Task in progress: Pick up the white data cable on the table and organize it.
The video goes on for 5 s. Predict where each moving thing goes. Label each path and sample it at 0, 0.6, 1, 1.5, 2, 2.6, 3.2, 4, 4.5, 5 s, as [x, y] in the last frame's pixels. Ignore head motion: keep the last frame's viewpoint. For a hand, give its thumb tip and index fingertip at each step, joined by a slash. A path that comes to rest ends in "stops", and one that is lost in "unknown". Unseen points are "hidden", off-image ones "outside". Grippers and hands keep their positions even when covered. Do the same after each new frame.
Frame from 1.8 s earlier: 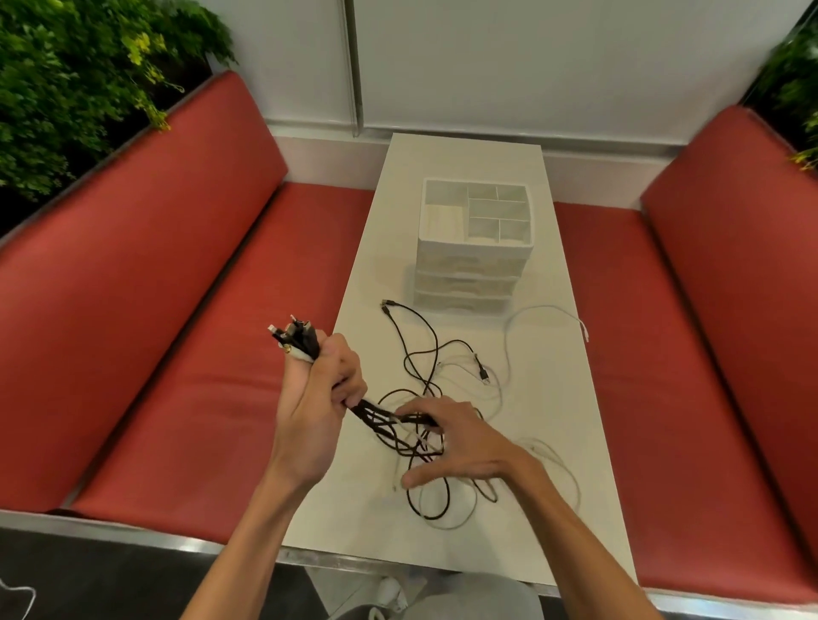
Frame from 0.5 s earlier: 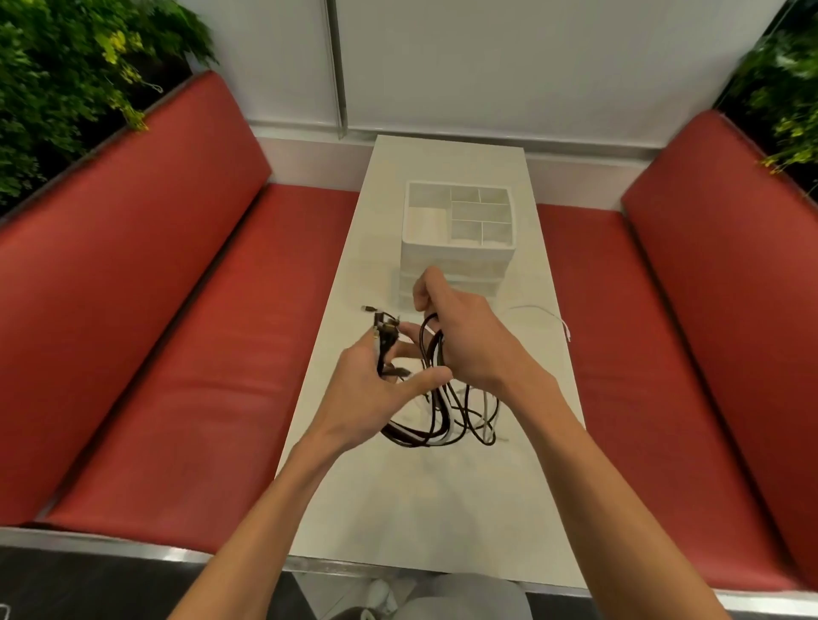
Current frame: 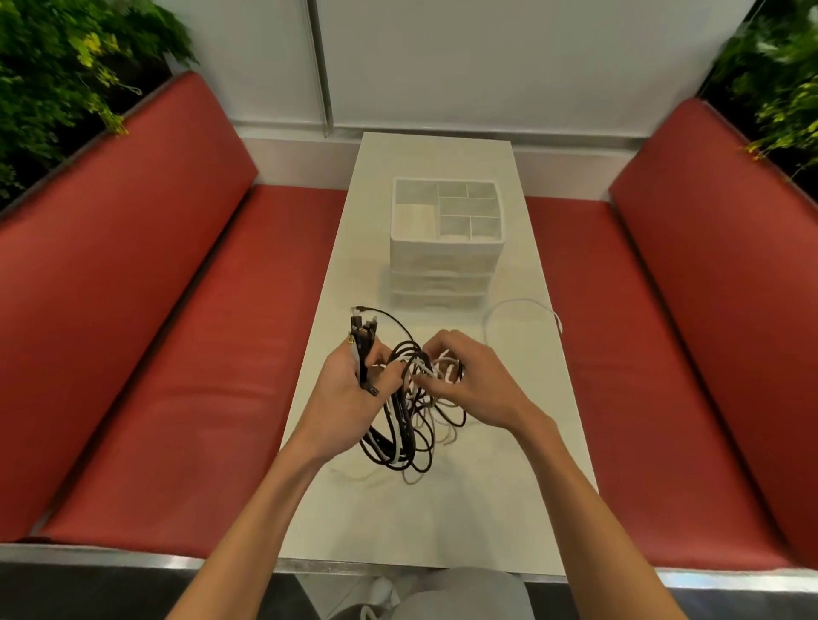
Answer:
bundle of black and white cables: [401, 403] [376, 381] [364, 382] [375, 370] [407, 313] [401, 311] [408, 318] [419, 325] [402, 357] [457, 309]
left hand: [399, 361]/[370, 369] [366, 357]/[332, 369] [347, 357]/[311, 374] [379, 324]/[348, 334] [424, 251]/[388, 257] [401, 264]/[368, 278] [374, 325]/[375, 321] [398, 358]/[382, 341] [360, 319]/[315, 323] [469, 381]/[450, 356]
right hand: [416, 378]/[427, 363] [467, 349]/[483, 373] [546, 370]/[533, 380] [497, 380]/[497, 380] [424, 345]/[418, 349] [444, 342]/[438, 365] [459, 252]/[462, 257] [472, 207]/[474, 226] [595, 182]/[571, 201] [542, 72]/[508, 95]

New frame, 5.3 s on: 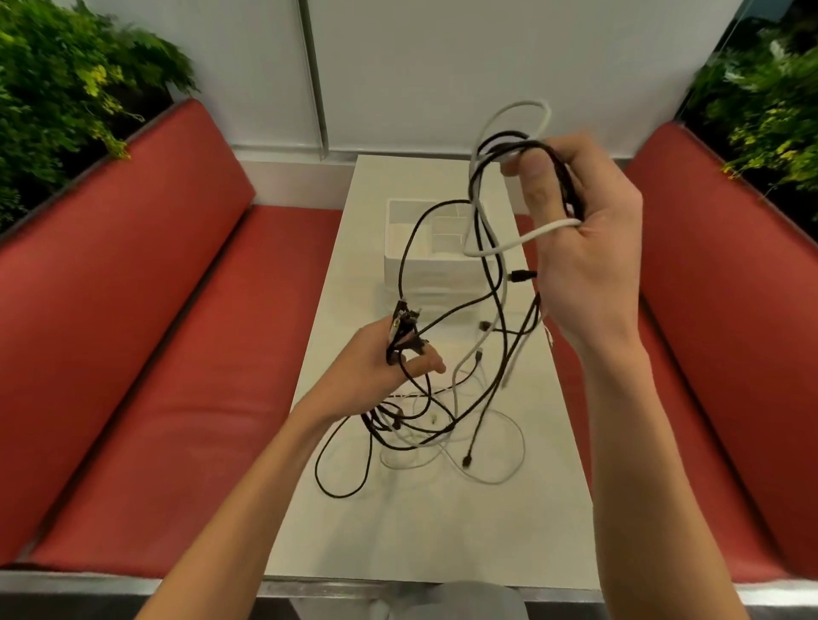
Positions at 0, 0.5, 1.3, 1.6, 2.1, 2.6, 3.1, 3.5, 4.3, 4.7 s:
bundle of black and white cables: [432, 352] [359, 448] [343, 486] [342, 500] [340, 486] [360, 463] [350, 474] [358, 498] [334, 500] [328, 495]
white charging cable: hidden hidden [373, 412] [373, 412] [373, 412] [373, 412] [373, 412] [373, 412] [373, 412] [323, 394]
left hand: [436, 357]/[421, 356] [336, 397]/[340, 407] [312, 387]/[288, 421] [316, 386]/[289, 434] [314, 388]/[293, 422] [340, 370]/[344, 393] [332, 381]/[343, 405] [314, 406]/[311, 445] [321, 423]/[290, 451] [317, 420]/[300, 443]
right hand: [537, 156]/[519, 172] [512, 374]/[517, 358] [418, 408]/[411, 403] [368, 422]/[344, 405] [357, 397]/[363, 390] [389, 333]/[396, 328] [416, 326]/[416, 341] [425, 402]/[433, 409] [363, 387]/[354, 373] [382, 432]/[364, 411]

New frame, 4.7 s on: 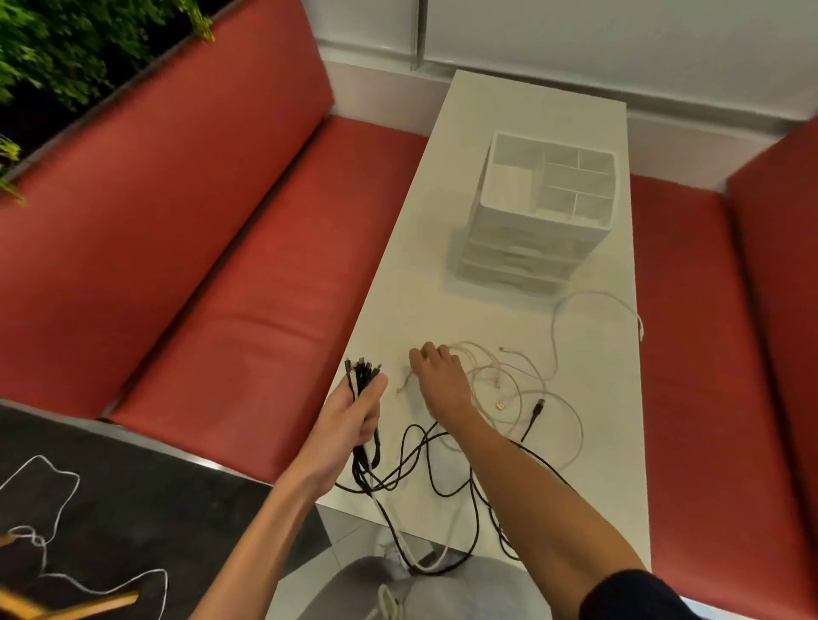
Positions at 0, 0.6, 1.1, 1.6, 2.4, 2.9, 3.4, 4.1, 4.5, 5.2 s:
bundle of black and white cables: [383, 460] [403, 473] [432, 485] [432, 485] [488, 515] [491, 543] [469, 504] [432, 441] [463, 443] [465, 420]
white charging cable: [412, 373] [537, 408] [633, 535] hidden hidden hidden hidden hidden hidden hidden
left hand: [383, 379]/[363, 400] [387, 377]/[368, 413] [406, 386]/[392, 420] [444, 414]/[435, 413] [501, 446]/[506, 446] [448, 475]/[471, 471] [464, 426]/[462, 438] [418, 346]/[387, 391] [479, 388]/[444, 389] [472, 391]/[435, 412]
right hand: [435, 392]/[421, 367] [505, 316]/[496, 315] [528, 379]/[536, 367] [445, 439]/[452, 434] [460, 366]/[420, 386] [416, 391]/[383, 399] [469, 378]/[414, 363] [485, 430]/[467, 415] [487, 352]/[511, 382] [533, 393]/[557, 408]

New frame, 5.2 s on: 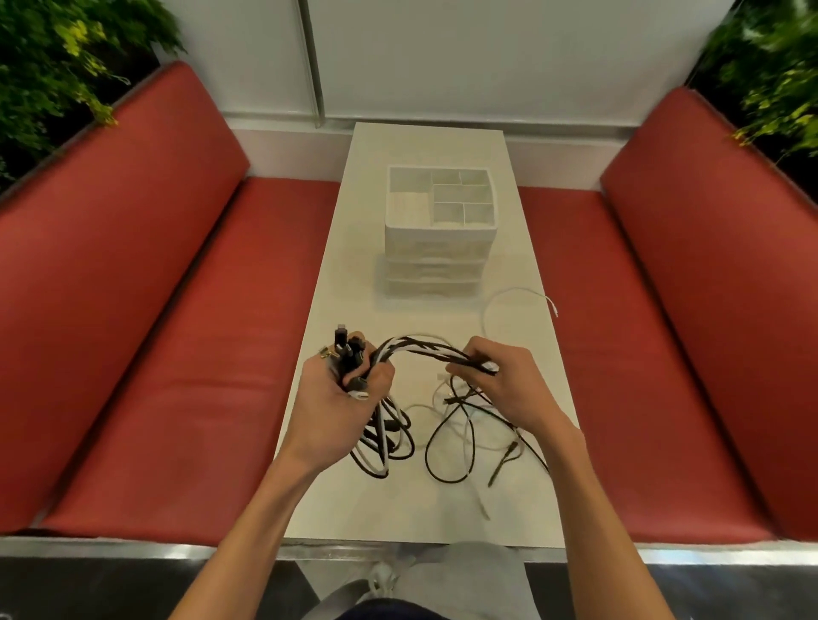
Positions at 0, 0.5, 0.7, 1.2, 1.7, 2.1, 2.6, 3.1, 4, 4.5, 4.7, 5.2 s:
bundle of black and white cables: [390, 396] [421, 445] [423, 466] [403, 465] [403, 459] [417, 467] [420, 465] [405, 470] [400, 475] [400, 468] stops
grey-white data cable: hidden [421, 405] [421, 405] [421, 405] [421, 405] [421, 405] [421, 405] [409, 422] [477, 271] [442, 285] [460, 339] [472, 353]
left hand: [385, 365]/[353, 385] [391, 454]/[394, 448] [390, 473]/[391, 464] [370, 421]/[359, 441] [376, 411]/[349, 431] [388, 410]/[360, 432] [388, 411]/[359, 434] [368, 413]/[335, 439] [353, 411]/[321, 437] [336, 383]/[318, 424] [333, 393]/[313, 427] [344, 409]/[320, 425]
right hand: [448, 366]/[468, 372] [463, 437]/[474, 479] [448, 463]/[461, 501] [484, 398]/[478, 402] [485, 408]/[485, 407] [522, 453]/[522, 454] [446, 400]/[455, 413] [402, 403]/[429, 400] [508, 176]/[478, 171] [509, 227]/[488, 206] [524, 328]/[511, 319] [472, 404]/[473, 398]

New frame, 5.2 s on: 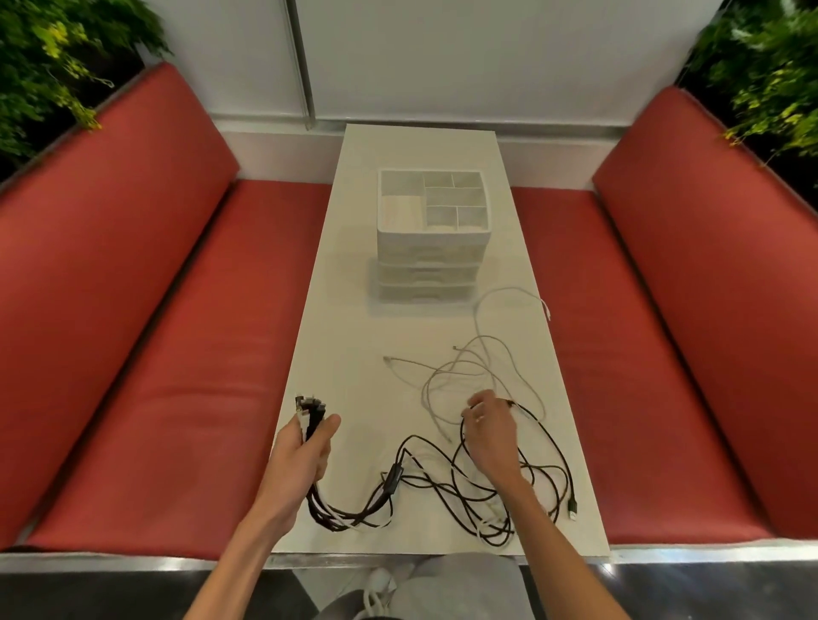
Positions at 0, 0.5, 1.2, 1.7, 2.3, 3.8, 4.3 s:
bundle of black and white cables: [399, 479] [397, 470] [401, 460] [403, 464] [433, 474] [481, 460] [413, 451]
grey-white data cable: [473, 358] [473, 358] [409, 409] [389, 420] [347, 416] [382, 504] [394, 386]
left hand: [336, 422]/[312, 439] [338, 415]/[316, 438] [380, 392]/[381, 414] [396, 406]/[395, 400] [416, 433]/[423, 441] [407, 441]/[405, 406] [389, 383]/[353, 421]
right hand: [468, 411]/[469, 405] [443, 416]/[442, 416] [413, 400]/[416, 383] [398, 404]/[387, 394] [340, 368]/[320, 395] [338, 354]/[312, 400] [463, 343]/[459, 338]

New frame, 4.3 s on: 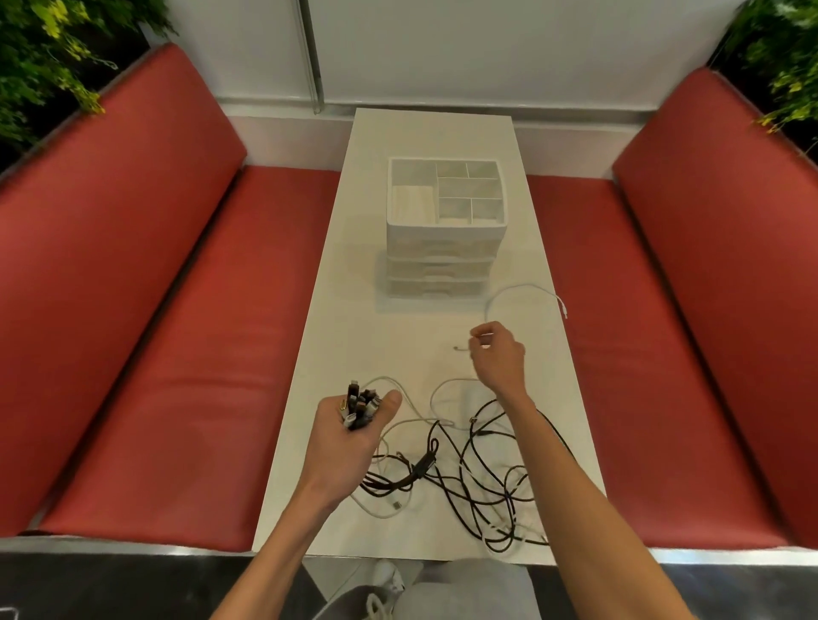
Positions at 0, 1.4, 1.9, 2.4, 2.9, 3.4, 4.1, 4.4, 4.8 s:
bundle of black and white cables: [422, 467] [416, 465] [390, 480] [398, 472] [414, 481] [441, 525] [434, 527] [440, 521] [449, 519]
white data cable: [491, 309] [438, 347] [430, 380] [464, 374] [485, 348] [482, 369] [502, 364] stops
left hand: [397, 392]/[358, 434] [374, 395]/[365, 421] [381, 433]/[377, 436] [390, 404]/[395, 419] [389, 393]/[410, 428] [394, 449]/[402, 465] [427, 430]/[408, 459] [433, 436]/[423, 468] [419, 434]/[408, 455]
right hand: [475, 344]/[471, 338] [444, 354]/[430, 341] [401, 447]/[389, 435] [395, 449]/[385, 442] [437, 360]/[406, 381] [315, 367]/[330, 426] [361, 305]/[340, 392] [334, 337]/[345, 399] [357, 313]/[357, 363]

